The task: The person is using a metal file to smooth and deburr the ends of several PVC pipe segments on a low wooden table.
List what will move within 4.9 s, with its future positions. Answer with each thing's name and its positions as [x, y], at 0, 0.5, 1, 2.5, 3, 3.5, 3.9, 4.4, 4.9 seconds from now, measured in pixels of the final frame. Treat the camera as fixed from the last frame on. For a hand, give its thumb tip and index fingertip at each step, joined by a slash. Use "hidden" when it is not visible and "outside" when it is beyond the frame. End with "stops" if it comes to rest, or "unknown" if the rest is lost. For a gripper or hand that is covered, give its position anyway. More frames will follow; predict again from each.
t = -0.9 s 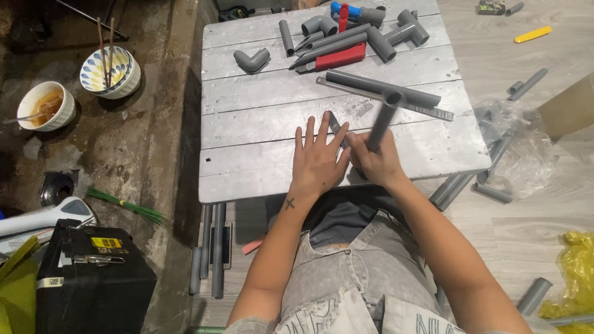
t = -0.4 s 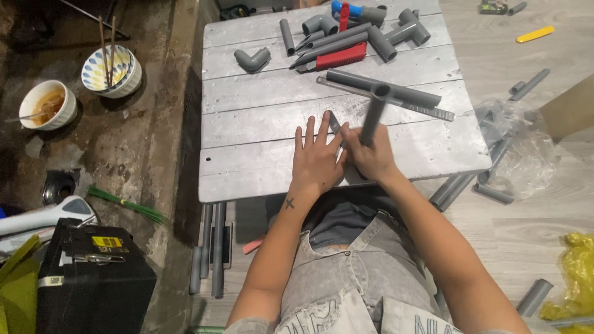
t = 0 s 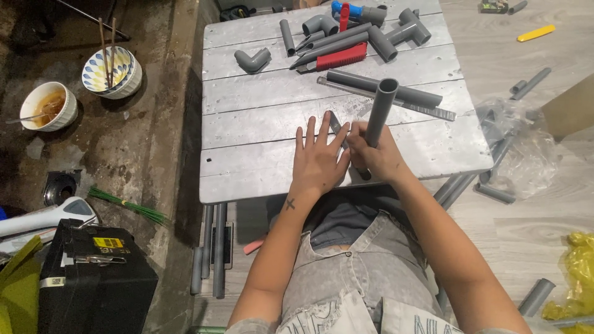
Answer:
right hand: [349, 133]/[357, 153] [359, 164]/[364, 149] [363, 142]/[362, 159] [353, 118]/[358, 154] [348, 117]/[356, 154] [352, 124]/[361, 159] stops

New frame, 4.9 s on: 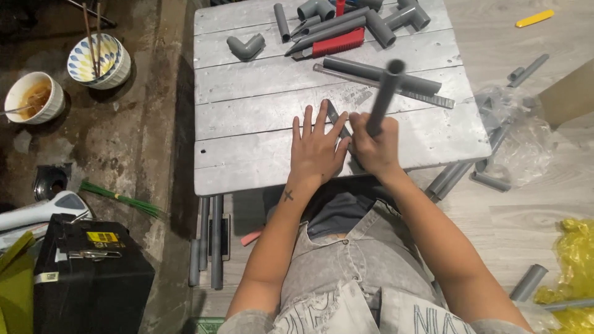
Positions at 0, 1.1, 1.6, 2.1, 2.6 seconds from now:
long gray PVC pipe: [376, 118] [374, 113] [381, 125] [368, 118] [382, 129]

